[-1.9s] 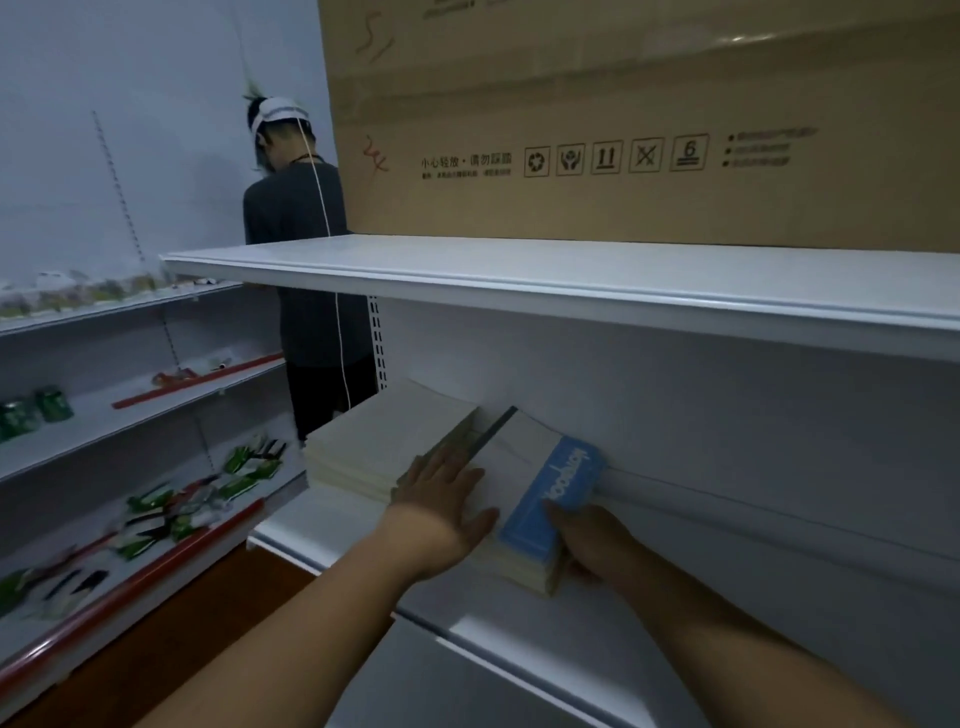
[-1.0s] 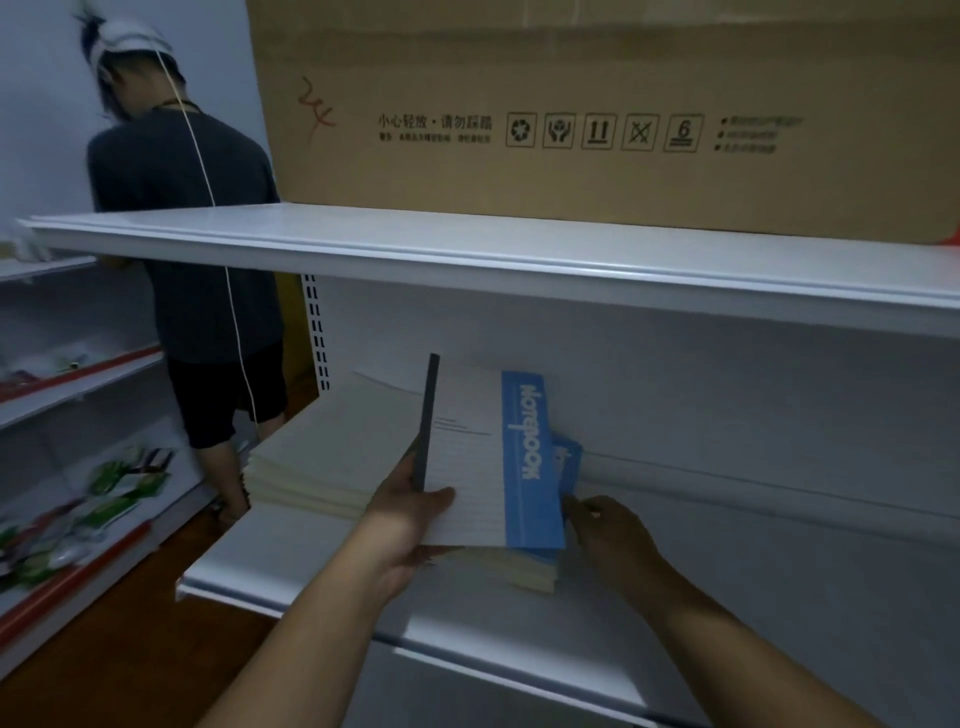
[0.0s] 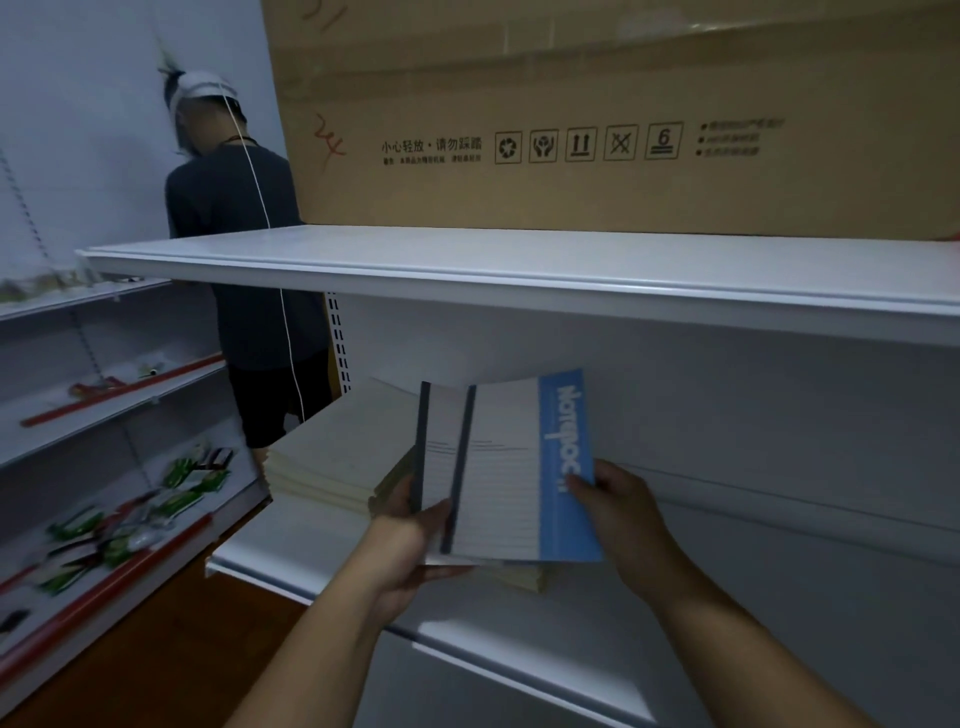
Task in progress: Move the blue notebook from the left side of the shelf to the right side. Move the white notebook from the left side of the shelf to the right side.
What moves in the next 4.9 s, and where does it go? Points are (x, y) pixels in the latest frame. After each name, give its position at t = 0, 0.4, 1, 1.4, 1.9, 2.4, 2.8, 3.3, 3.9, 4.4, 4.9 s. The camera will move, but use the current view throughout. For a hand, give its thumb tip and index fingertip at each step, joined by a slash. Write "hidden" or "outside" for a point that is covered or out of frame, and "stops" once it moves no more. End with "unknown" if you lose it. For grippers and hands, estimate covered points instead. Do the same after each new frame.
blue-striped notebooks: (507, 471) (434, 473) (425, 471) (568, 527) (867, 694) outside outside outside outside outside outside
left hand: (460, 499)/(451, 462) (411, 514)/(398, 473) (408, 508)/(400, 468) (529, 560)/(524, 519) (818, 688)/(825, 690) outside outside outside outside outside outside/(915, 645)
right hand: (565, 477)/(560, 477) (538, 494)/(562, 543) (648, 469)/(635, 466) (629, 535)/(611, 542) outside outside outside outside outside unknown

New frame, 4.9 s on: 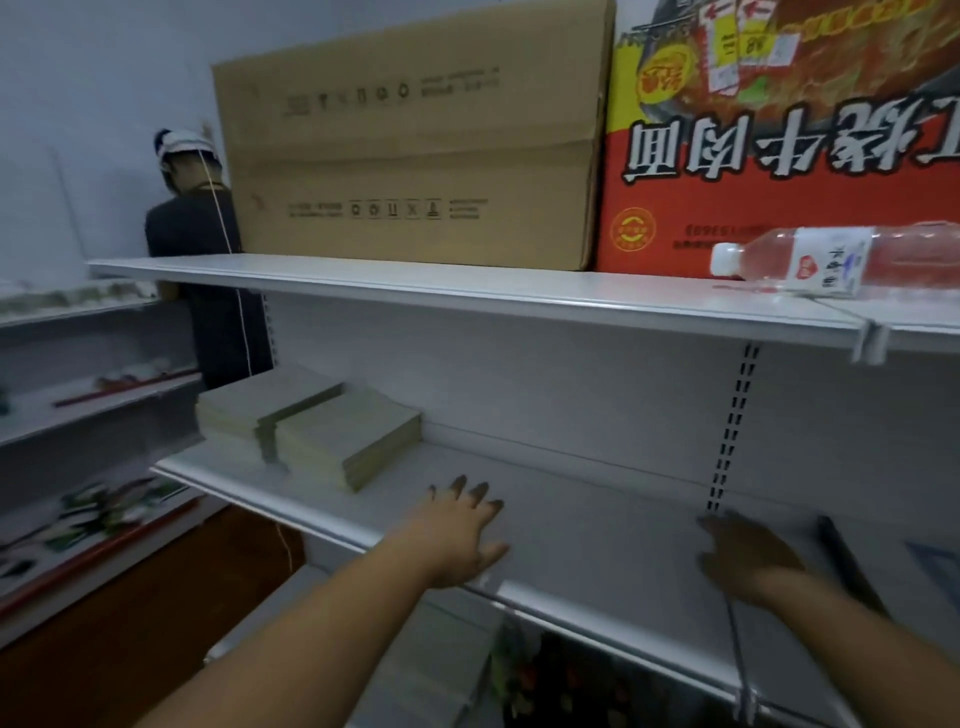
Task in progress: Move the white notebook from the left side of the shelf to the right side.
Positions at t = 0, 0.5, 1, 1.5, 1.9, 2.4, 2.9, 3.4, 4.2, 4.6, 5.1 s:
white notebooks: (350, 423) (350, 423) (350, 423) (366, 436) (382, 427) (343, 415) (317, 411) (308, 418) (304, 425) (299, 420) (376, 437)
left hand: (508, 543)/(503, 493) (353, 495)/(357, 453) (324, 452)/(329, 422) (323, 428)/(333, 402) (319, 409)/(322, 389) (288, 425)/(298, 399) (266, 432)/(268, 399) (264, 434)/(261, 403) (251, 432)/(250, 409) (246, 425)/(244, 403) (317, 434)/(323, 419)
right hand: (700, 544)/(702, 498) (418, 515)/(419, 483) (361, 438)/(364, 463) (361, 442)/(371, 461) (378, 435)/(377, 427) (339, 428)/(331, 417) (349, 446)/(358, 470) (403, 441)/(400, 426) (350, 434)/(376, 451) (383, 435)/(388, 431) (386, 442)/(379, 434)

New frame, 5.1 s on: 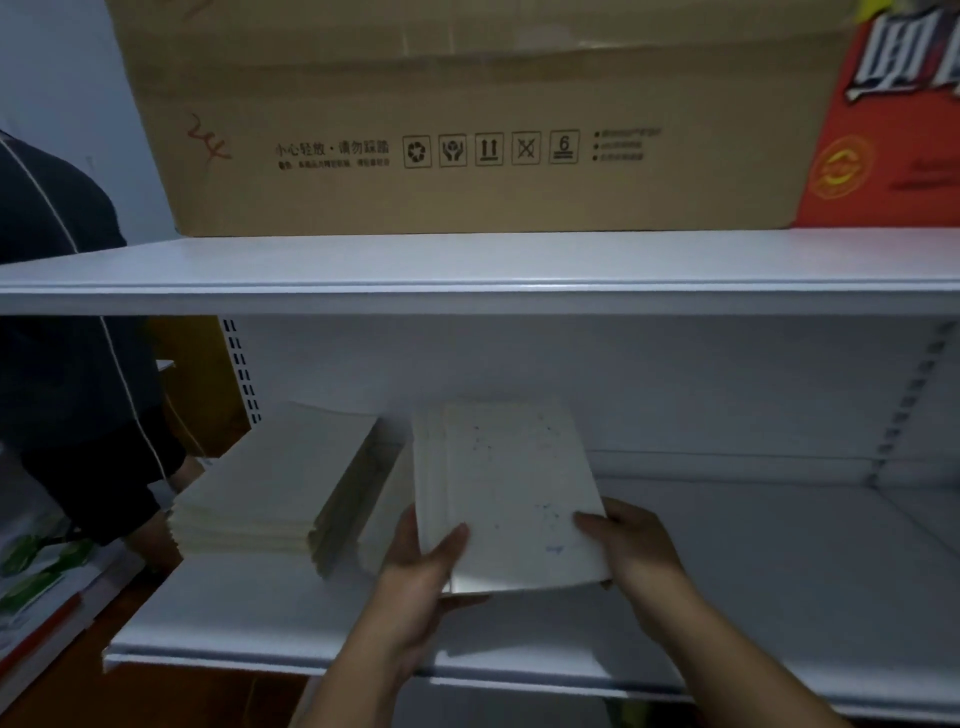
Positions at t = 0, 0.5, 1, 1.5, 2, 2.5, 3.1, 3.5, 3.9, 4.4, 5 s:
white notebooks: (507, 495) (633, 557) (789, 582) (919, 563) (929, 547) (907, 544) (858, 507) stops
white notebooks: (390, 510) (390, 510) (390, 510) (390, 510) (390, 510) (390, 510) (390, 510) (461, 500) (500, 476) (434, 497) (405, 511)
left hand: (462, 526)/(448, 495) (582, 570)/(581, 544) (767, 561)/(753, 557) (907, 550)/(862, 542) outside/(895, 500) (907, 552)/(861, 474) (573, 544)/(522, 478) (471, 526)/(453, 481) (471, 497)/(430, 457) (431, 566)/(398, 507) (402, 586)/(367, 530)
right hand: (577, 513)/(565, 504) (690, 572)/(673, 544) (900, 593)/(868, 565) outside outside (923, 514)/(904, 498) (554, 517)/(556, 507) (487, 530)/(492, 537) (542, 508)/(538, 492) (521, 503)/(511, 524) (518, 522)/(512, 521)

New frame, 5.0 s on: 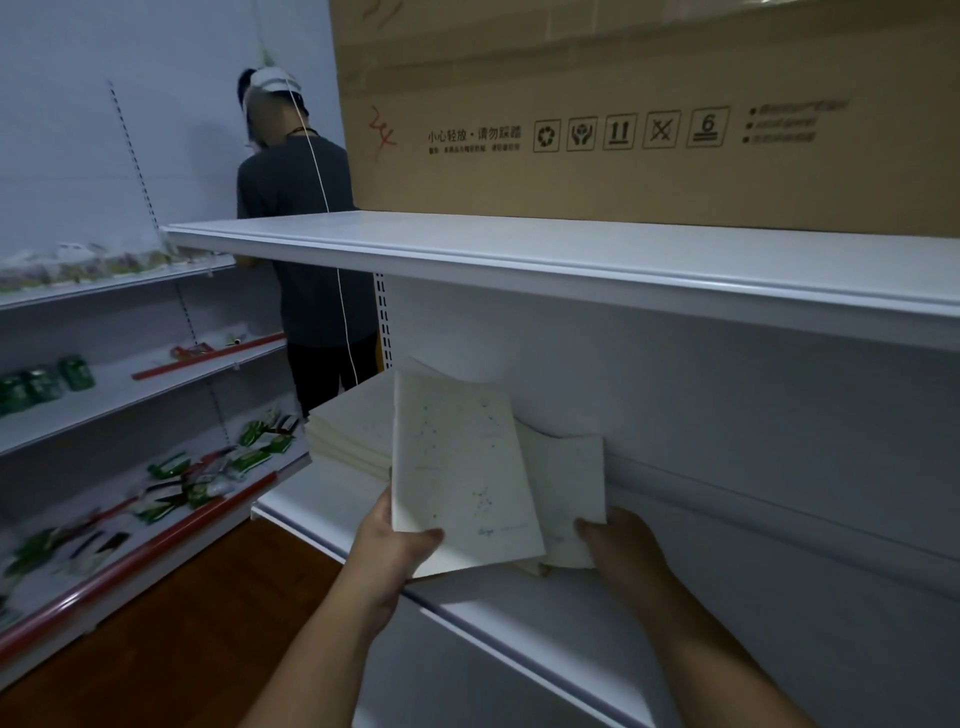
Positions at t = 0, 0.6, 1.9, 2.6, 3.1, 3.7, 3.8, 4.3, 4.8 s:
white notebooks: (462, 471) (510, 475) (517, 488) (758, 605) outside outside outside outside outside
left hand: (444, 536)/(429, 478) (480, 526)/(456, 488) (481, 541)/(459, 494) (706, 564)/(712, 560) outside outside outside outside (816, 552)/(799, 485)
right hand: (576, 522)/(573, 520) (563, 520)/(552, 502) (581, 517)/(564, 494) (855, 619)/(836, 591) outside outside outside outside (895, 634)/(892, 630)

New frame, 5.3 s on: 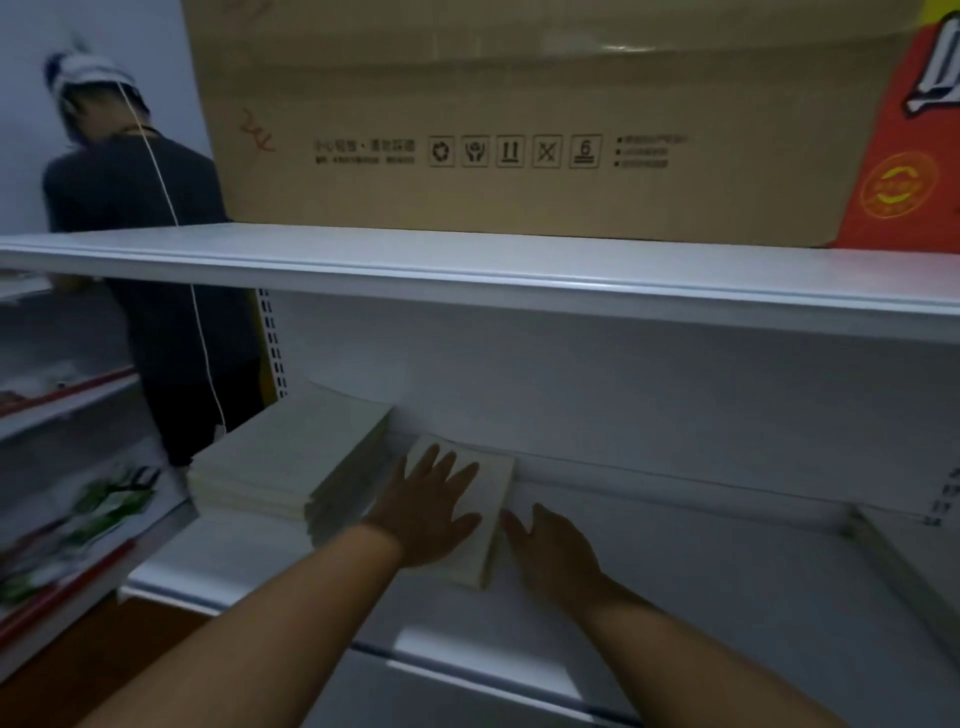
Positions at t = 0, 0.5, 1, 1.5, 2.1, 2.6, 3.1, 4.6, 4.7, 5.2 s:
white notebooks: (458, 503) (469, 516) (473, 482) (406, 482) (339, 499) (420, 510) (359, 520) (743, 551) (807, 567) (939, 596)
left hand: (484, 511)/(474, 454) (451, 518)/(450, 471) (468, 511)/(449, 464) (387, 532)/(365, 452) (334, 560)/(286, 485) (413, 576)/(371, 510) (328, 587)/(303, 516) (750, 558)/(722, 526) (826, 573)/(788, 548) outside/(936, 591)
right hand: (501, 507)/(525, 509) (514, 538)/(517, 545) (528, 518)/(517, 510) (474, 549)/(486, 568) (557, 500)/(546, 479) (477, 545)/(469, 517) (454, 538)/(485, 522) (882, 571)/(843, 515) outside/(932, 536) outside

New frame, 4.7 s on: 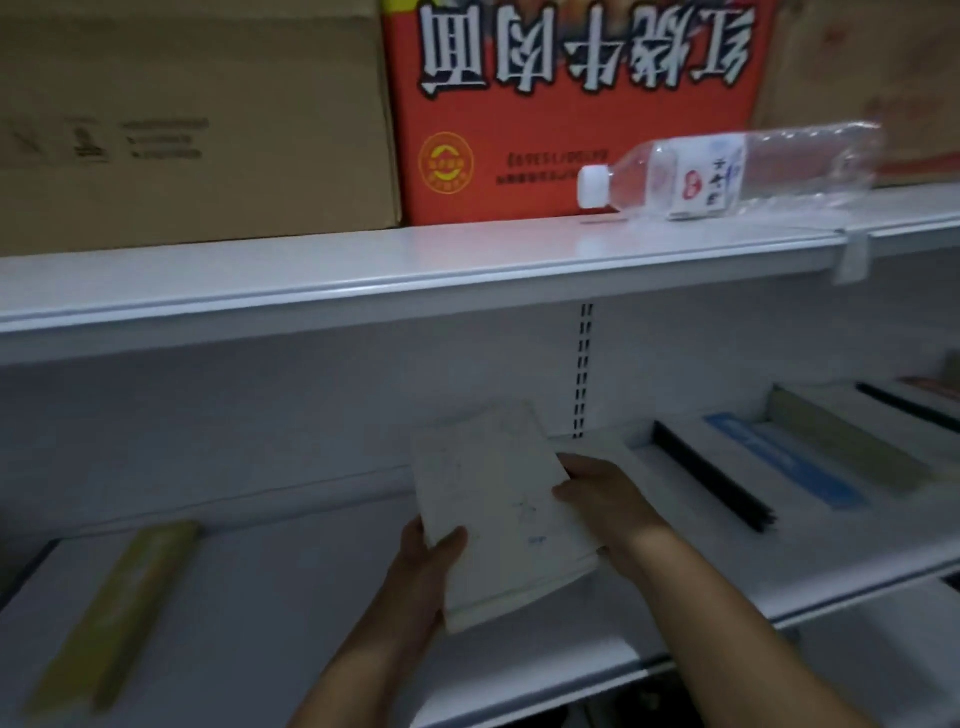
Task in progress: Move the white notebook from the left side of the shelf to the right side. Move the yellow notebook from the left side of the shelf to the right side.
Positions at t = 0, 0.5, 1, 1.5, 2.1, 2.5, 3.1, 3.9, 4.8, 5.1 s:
white notebooks: (499, 510) (598, 491) (593, 501) (588, 501) (566, 461) (566, 461) (566, 461) hidden hidden hidden
yellow-striped notebooks: (82, 615) (82, 615) (82, 615) (82, 615) (82, 615) (133, 595) (166, 566) (6, 633) outside outside
left hand: (464, 526)/(450, 510) (608, 482)/(574, 496) (644, 578)/(598, 452) (612, 522)/(554, 447) (160, 632)/(148, 571) outside/(53, 592) (54, 647)/(44, 598) outside outside outside
right hand: (561, 495)/(528, 464) (690, 486)/(652, 469) (673, 490)/(650, 465) (592, 458)/(578, 426) (255, 617)/(261, 600) (98, 647)/(148, 660) (154, 611)/(143, 607) (169, 596)/(186, 600) (96, 605)/(150, 578) (145, 626)/(193, 589)

